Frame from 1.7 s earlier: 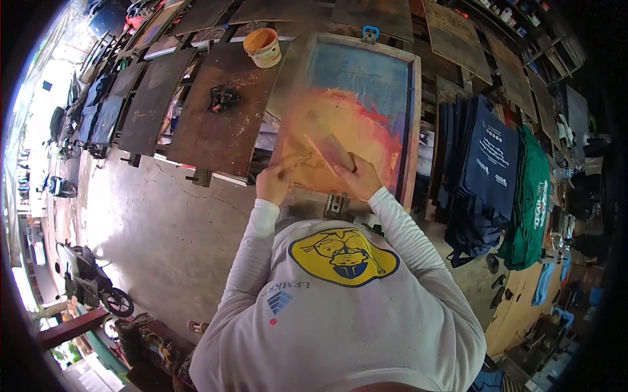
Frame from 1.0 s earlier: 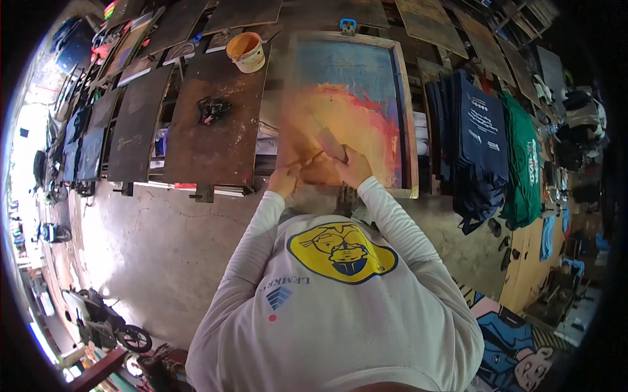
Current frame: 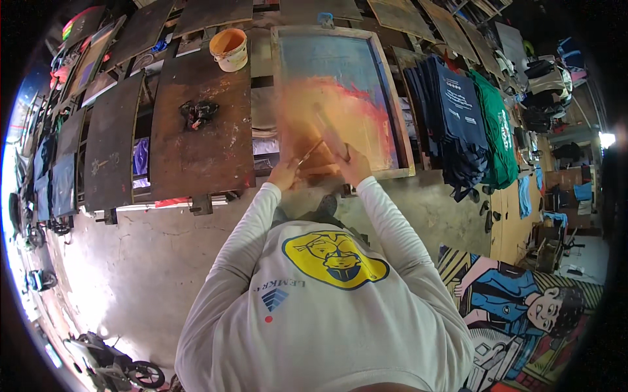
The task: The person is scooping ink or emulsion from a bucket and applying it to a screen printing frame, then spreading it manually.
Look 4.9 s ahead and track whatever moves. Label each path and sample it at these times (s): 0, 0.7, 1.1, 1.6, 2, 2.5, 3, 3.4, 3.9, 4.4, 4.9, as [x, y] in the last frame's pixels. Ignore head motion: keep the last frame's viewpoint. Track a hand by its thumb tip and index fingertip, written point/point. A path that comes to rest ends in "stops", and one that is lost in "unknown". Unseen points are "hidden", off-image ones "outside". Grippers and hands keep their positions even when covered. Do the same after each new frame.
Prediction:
wooden squeegee: [331, 135] [330, 138] [330, 148] [327, 155] [316, 157] [345, 121] [358, 116] [378, 130] [375, 134] [323, 138] [312, 140]
thin ink spatula stick: [308, 154] [283, 151] [280, 143] [289, 139] [287, 138] [286, 140] [283, 142] [305, 142] [293, 143] [263, 137] [273, 162]
left hand: [297, 160]/[296, 173] [271, 163]/[276, 181] [270, 154]/[276, 172] [282, 144]/[289, 160] [282, 144]/[291, 161] [279, 149]/[288, 165] [275, 155]/[283, 171] [292, 152]/[293, 166] [279, 154]/[281, 170] [255, 161]/[265, 176] [268, 181]/[279, 195]
right hand: [334, 154]/[342, 146] [353, 153]/[350, 135] [356, 163]/[349, 141] [356, 166]/[349, 147] [342, 168]/[339, 147] [364, 134]/[359, 137] [377, 124]/[364, 135] [382, 149]/[375, 144] [372, 154]/[373, 143] [350, 135]/[335, 124] [335, 140]/[318, 129]

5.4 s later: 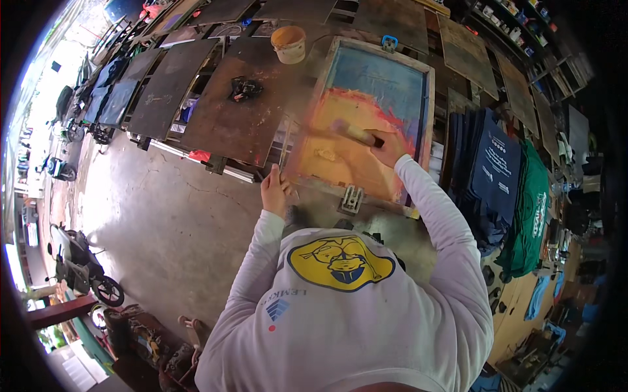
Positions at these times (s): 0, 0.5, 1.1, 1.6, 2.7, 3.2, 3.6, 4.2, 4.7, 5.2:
wooden squeegee: [353, 133] [373, 138] [353, 146] [341, 136] [344, 132] [346, 131] [376, 127] [391, 126] [341, 135] [349, 129]
thin ink spatula stick: [285, 150] [313, 147] [316, 167] [318, 164] [321, 166] [318, 165] [319, 163] [325, 168] [320, 172] [325, 168]
left hand: [274, 164]/[280, 179] [297, 162]/[300, 177] [310, 166]/[308, 178] [302, 168]/[303, 178] [303, 170]/[305, 178] [302, 170]/[303, 177] [303, 170]/[302, 179] [318, 181]/[318, 192] [313, 183]/[317, 185] [315, 186]/[315, 193]
right hand: [372, 150]/[364, 135] [383, 161]/[380, 142] [357, 163]/[366, 154] [346, 153]/[356, 143] [349, 144]/[359, 136] [353, 145]/[361, 135] [386, 131]/[372, 135] [399, 133]/[378, 138] [346, 145]/[363, 134] [351, 139]/[365, 123]

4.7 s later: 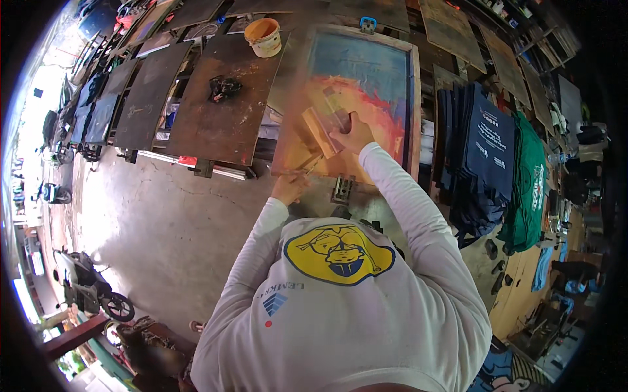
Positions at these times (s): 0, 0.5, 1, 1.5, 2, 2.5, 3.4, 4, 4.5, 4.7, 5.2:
wooden squeegee: [326, 123] [334, 116] [315, 128] [325, 123] [326, 122] [326, 123] [369, 120] [343, 141] [338, 136] [341, 146] [362, 144]
thin ink spatula stick: [309, 164] [313, 159] [307, 165] [306, 162] [307, 164] [306, 166] [305, 159] [253, 79] [249, 32] [248, 37] [262, 37]
left hand: [303, 176]/[307, 177] [305, 178]/[307, 186] [303, 175]/[304, 179] [302, 175]/[299, 171] [301, 177]/[299, 173] [302, 179]/[300, 173] [295, 171]/[298, 182] [251, 92]/[256, 103] [251, 31]/[255, 43] [243, 36]/[252, 54] [290, 106]/[280, 117]
right hand: [333, 134]/[349, 120] [337, 127]/[350, 108] [323, 137]/[336, 119] [332, 132]/[349, 116] [332, 134]/[350, 119] [330, 135]/[346, 118] [369, 128]/[376, 126] [353, 148]/[357, 145] [344, 149]/[342, 153] [348, 158]/[344, 158] [364, 160]/[347, 153]

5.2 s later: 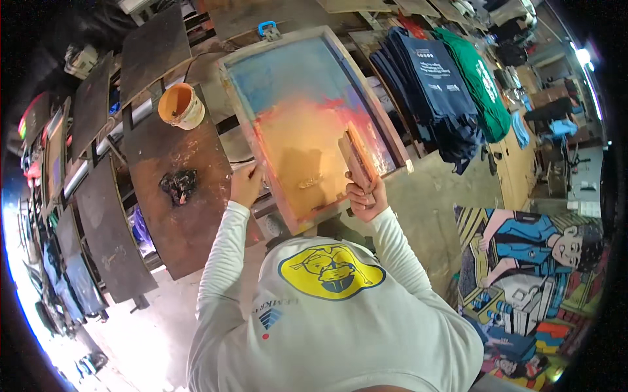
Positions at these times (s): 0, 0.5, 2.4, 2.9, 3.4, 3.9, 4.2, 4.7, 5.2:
wooden squeegee: [357, 159] [319, 147] [317, 189] [326, 202] [307, 165] [305, 158] [304, 146] [315, 177] [324, 192]
left hand: [264, 164]/[260, 179] [314, 128]/[326, 111] [302, 201]/[298, 180] [315, 215]/[310, 195] [295, 175]/[287, 158] [295, 171]/[287, 151] [292, 156]/[284, 140] [303, 183]/[302, 165] [310, 199]/[307, 183]
right hand: [368, 173]/[350, 175] [325, 151]/[320, 131] [336, 190]/[325, 175] [348, 203]/[336, 191] [319, 166]/[314, 147] [318, 159]/[314, 139] [318, 147]/[315, 128] [333, 174]/[320, 161] [339, 189]/[329, 177]

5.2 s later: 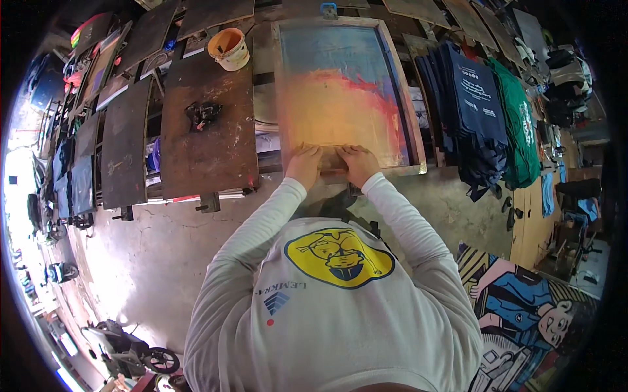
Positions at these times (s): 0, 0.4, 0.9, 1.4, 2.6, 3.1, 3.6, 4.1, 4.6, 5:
wooden squeegee: [332, 162] [333, 160] [327, 127] [326, 99] [332, 159] [326, 123] [325, 108] [330, 156] [334, 167] [330, 159]
left hand: [316, 165]/[319, 149] [319, 164]/[316, 156] [317, 129]/[315, 115] [319, 97]/[322, 83] [317, 160]/[316, 151] [312, 126]/[305, 119] [308, 103]/[304, 99] [316, 157]/[317, 145] [314, 172]/[318, 158] [317, 163]/[316, 147]
right hand: [346, 164]/[341, 149] [347, 163]/[344, 149] [341, 130]/[335, 112] [339, 98]/[334, 90] [349, 159]/[344, 148] [338, 121]/[334, 107] [343, 109]/[337, 100] [347, 160]/[343, 149] [345, 172]/[345, 160] [341, 163]/[343, 149]

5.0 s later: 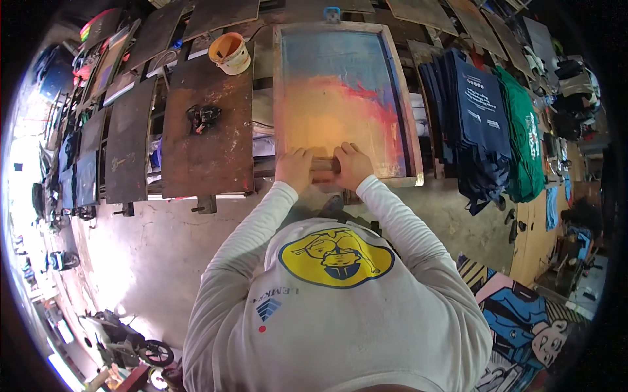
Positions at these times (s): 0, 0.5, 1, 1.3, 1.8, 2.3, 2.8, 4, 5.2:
wooden squeegee: [324, 168] [319, 145] [323, 144] [325, 137] [323, 142] [325, 151] [323, 150] [323, 102] [322, 150]
left hand: [311, 171]/[310, 155] [304, 148]/[300, 136] [314, 150]/[303, 135] [316, 143]/[305, 129] [316, 150]/[304, 134] [311, 151]/[305, 142] [308, 151]/[303, 142] [318, 114]/[309, 95] [302, 150]/[299, 139]
right hand: [336, 172]/[338, 158] [321, 154]/[338, 141] [344, 147]/[344, 138] [346, 139]/[346, 132] [342, 145]/[343, 139] [344, 152]/[346, 145] [334, 154]/[342, 146] [319, 109]/[344, 100] [344, 150]/[345, 139]

